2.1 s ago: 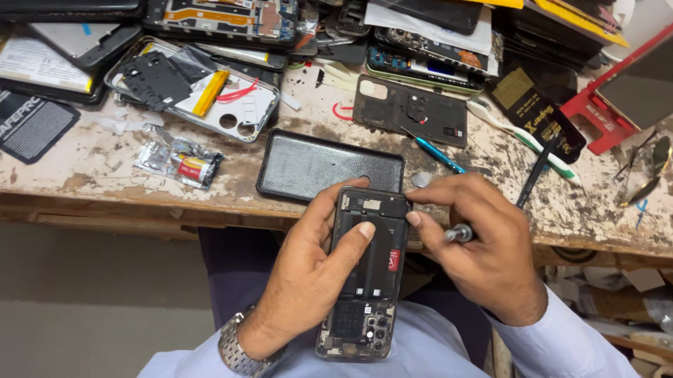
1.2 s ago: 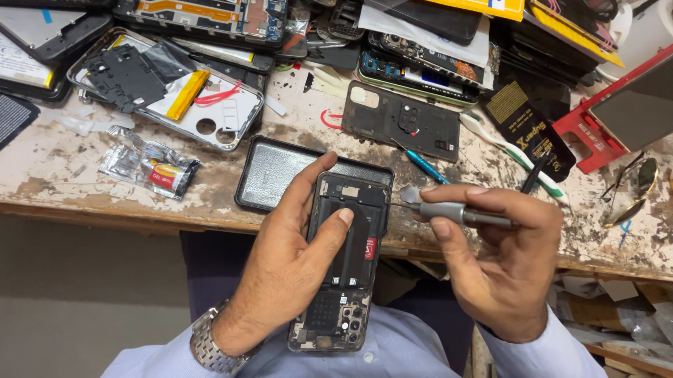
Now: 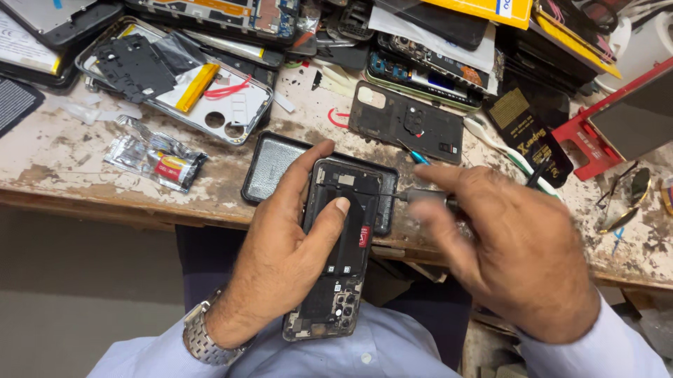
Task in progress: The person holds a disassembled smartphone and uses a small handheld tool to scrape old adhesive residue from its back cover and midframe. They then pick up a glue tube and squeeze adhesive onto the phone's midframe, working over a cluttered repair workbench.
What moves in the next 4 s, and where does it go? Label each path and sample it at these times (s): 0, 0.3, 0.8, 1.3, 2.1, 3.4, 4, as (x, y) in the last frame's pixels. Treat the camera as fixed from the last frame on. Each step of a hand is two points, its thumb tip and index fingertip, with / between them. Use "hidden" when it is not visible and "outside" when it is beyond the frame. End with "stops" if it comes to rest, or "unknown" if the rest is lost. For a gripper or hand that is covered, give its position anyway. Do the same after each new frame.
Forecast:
opened black smartphone: (333, 250) (325, 248) (313, 255) (309, 268) (295, 308) (279, 328) (279, 313)
silver precision screwdriver: (429, 198) (420, 196) (416, 206) (445, 186) (397, 235) (323, 268) (355, 232)
left hand: (341, 205)/(332, 144) (334, 203)/(322, 141) (320, 210)/(309, 147) (321, 216)/(322, 162) (301, 255)/(308, 199) (294, 280)/(298, 221) (289, 268)/(289, 207)
right hand: (414, 222)/(424, 170) (409, 205)/(417, 170) (404, 223)/(407, 199) (428, 189)/(429, 174) (411, 240)/(419, 227) (323, 300)/(325, 252) (361, 253)/(356, 236)

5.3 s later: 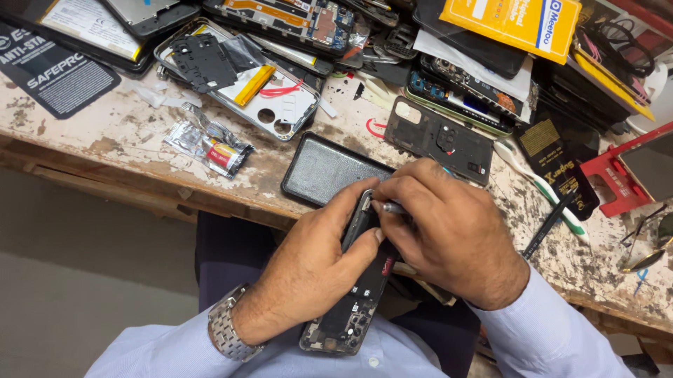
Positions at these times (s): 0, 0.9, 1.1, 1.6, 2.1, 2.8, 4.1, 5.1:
opened black smartphone: (352, 273) (311, 284) (315, 285) (316, 278) (324, 283) (329, 275) (359, 265) (408, 252)
silver precision screwdriver: (393, 208) (368, 169) (361, 171) (418, 174) (388, 225) (374, 225) (455, 196) (491, 203)
left hand: (375, 236)/(375, 180) (335, 240)/(337, 189) (335, 241)/(343, 197) (337, 233)/(343, 188) (345, 240)/(349, 191) (348, 235)/(352, 188) (377, 223)/(380, 181) (421, 219)/(418, 170)
right hand: (382, 213)/(384, 193) (358, 180)/(357, 164) (352, 183)/(348, 164) (449, 153)/(428, 145) (385, 238)/(402, 216) (376, 244)/(363, 205) (453, 210)/(470, 185) (443, 210)/(450, 188)

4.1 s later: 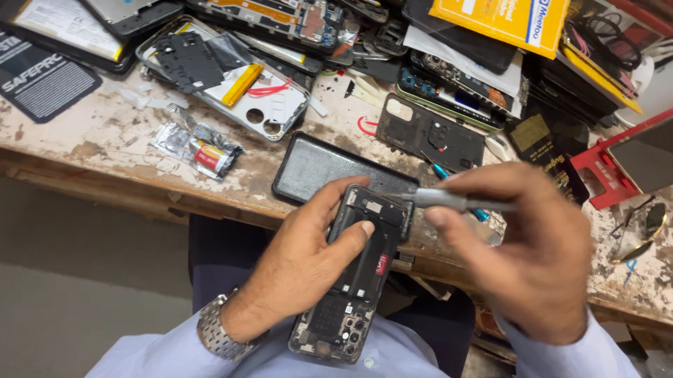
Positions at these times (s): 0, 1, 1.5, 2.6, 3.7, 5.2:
opened black smartphone: (348, 273) (398, 257) (406, 267) (383, 279) (372, 277) (381, 278)
silver precision screwdriver: (446, 200) (484, 203) (459, 228) (430, 262) (420, 270) (417, 256)
left hand: (365, 228)/(368, 183) (412, 222)/(407, 171) (416, 229)/(412, 176) (395, 242)/(392, 184) (386, 242)/(380, 183) (390, 247)/(385, 181)
right hand: (444, 214)/(461, 187) (434, 212)/(441, 189) (433, 222)/(443, 199) (405, 234)/(410, 212) (398, 234)/(400, 211) (402, 224)/(404, 202)

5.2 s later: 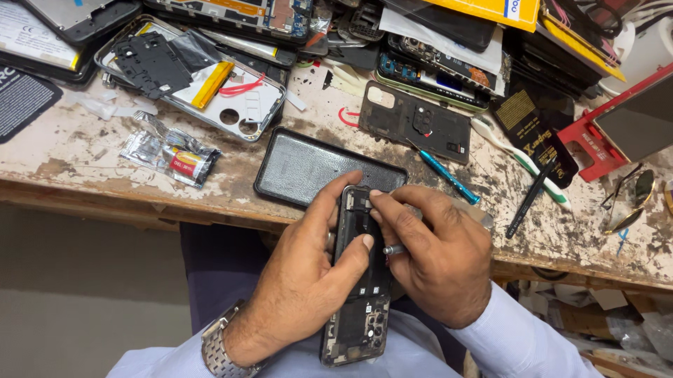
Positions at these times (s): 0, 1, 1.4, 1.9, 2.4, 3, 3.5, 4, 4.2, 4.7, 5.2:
opened black smartphone: (359, 277) (367, 275) (378, 274) (364, 281) (355, 285) (361, 281) (376, 285) (364, 280) (370, 281) (355, 286) (335, 296)
silver precision screwdriver: (394, 251) (458, 220) (448, 212) (431, 215) (417, 212) (441, 221) (453, 224) (445, 224) (451, 224) (437, 228) (492, 220)
left hand: (365, 244)/(356, 173) (382, 217)/(385, 195) (392, 235)/(392, 202) (381, 241)/(379, 205) (369, 246)/(368, 209) (363, 227)/(367, 203) (380, 235)/(384, 207) (365, 227)/(369, 200) (373, 227)/(378, 201) (351, 228)/(365, 198) (349, 238)/(352, 184)
right hand: (377, 217)/(376, 194) (414, 220)/(406, 205) (403, 228)/(409, 218) (395, 229)/(406, 217) (384, 230)/(394, 214) (398, 227)/(401, 213) (422, 232)/(426, 227) (411, 231)/(409, 217) (416, 229)/(420, 222) (406, 230)/(407, 226) (548, 194)/(499, 202)

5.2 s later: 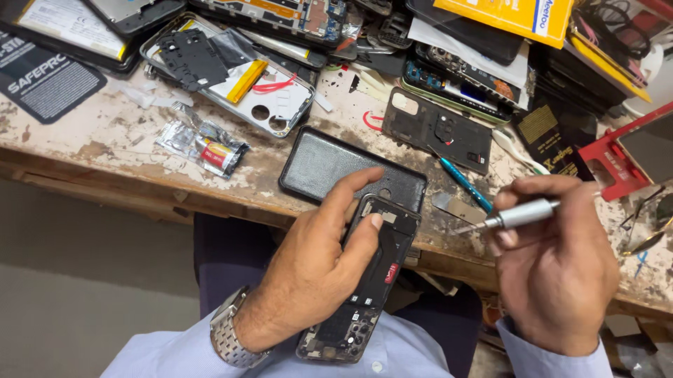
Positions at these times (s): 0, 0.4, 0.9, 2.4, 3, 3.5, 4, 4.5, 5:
opened black smartphone: (359, 278) (342, 287) (344, 301) (346, 296) (342, 315) (376, 299) (366, 289) (360, 284) (359, 306)
silver precision screwdriver: (524, 214) (424, 255) (475, 220) (411, 237) (437, 238) (452, 251) (437, 243) (426, 237) (445, 241)
left hand: (377, 221)/(382, 168) (364, 236)/(362, 178) (378, 255)/(362, 176) (370, 266)/(364, 178) (378, 283)/(377, 216) (397, 285)/(381, 259) (383, 277)/(371, 253) (376, 275)/(364, 257) (391, 274)/(380, 253)
right hand: (587, 188)/(533, 195) (427, 264)/(460, 247) (437, 215)/(442, 176) (373, 253)/(378, 227) (394, 252)/(393, 231) (409, 265)/(410, 239) (396, 256)/(397, 233) (387, 253)/(391, 232) (399, 246)/(397, 227)

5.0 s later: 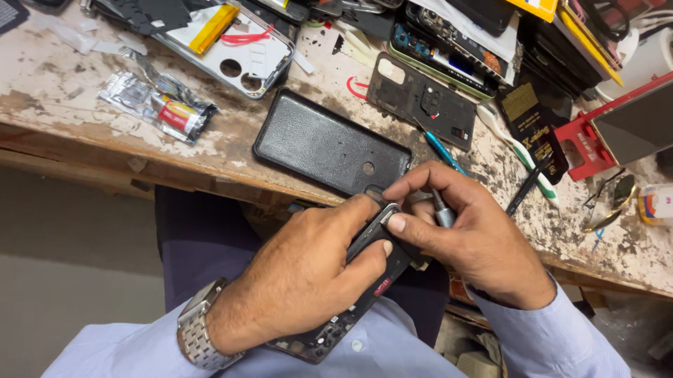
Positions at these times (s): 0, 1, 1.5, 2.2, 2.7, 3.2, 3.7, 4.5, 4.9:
opened black smartphone: (349, 283) (350, 242) (358, 263) (350, 262) (343, 265) (353, 270) (353, 262) (345, 252) (344, 233)
silver precision screwdriver: (443, 213) (496, 190) (458, 225) (431, 220) (413, 222) (432, 220) (428, 212) (410, 197) (460, 164)
left hand: (388, 249)/(374, 226) (365, 185)/(370, 165) (380, 216)/(376, 185) (374, 215)/(368, 182) (374, 223)/(366, 185) (380, 224)/(372, 188) (382, 213)/(375, 176) (372, 211)/(363, 173) (360, 184)/(352, 135)
right hand: (393, 219)/(390, 199) (477, 181)/(501, 164) (452, 240)/(495, 227) (422, 232)/(457, 223) (420, 261)/(414, 219) (436, 237)/(431, 199) (426, 233)/(426, 205) (406, 220)/(412, 183) (450, 184)/(475, 155)

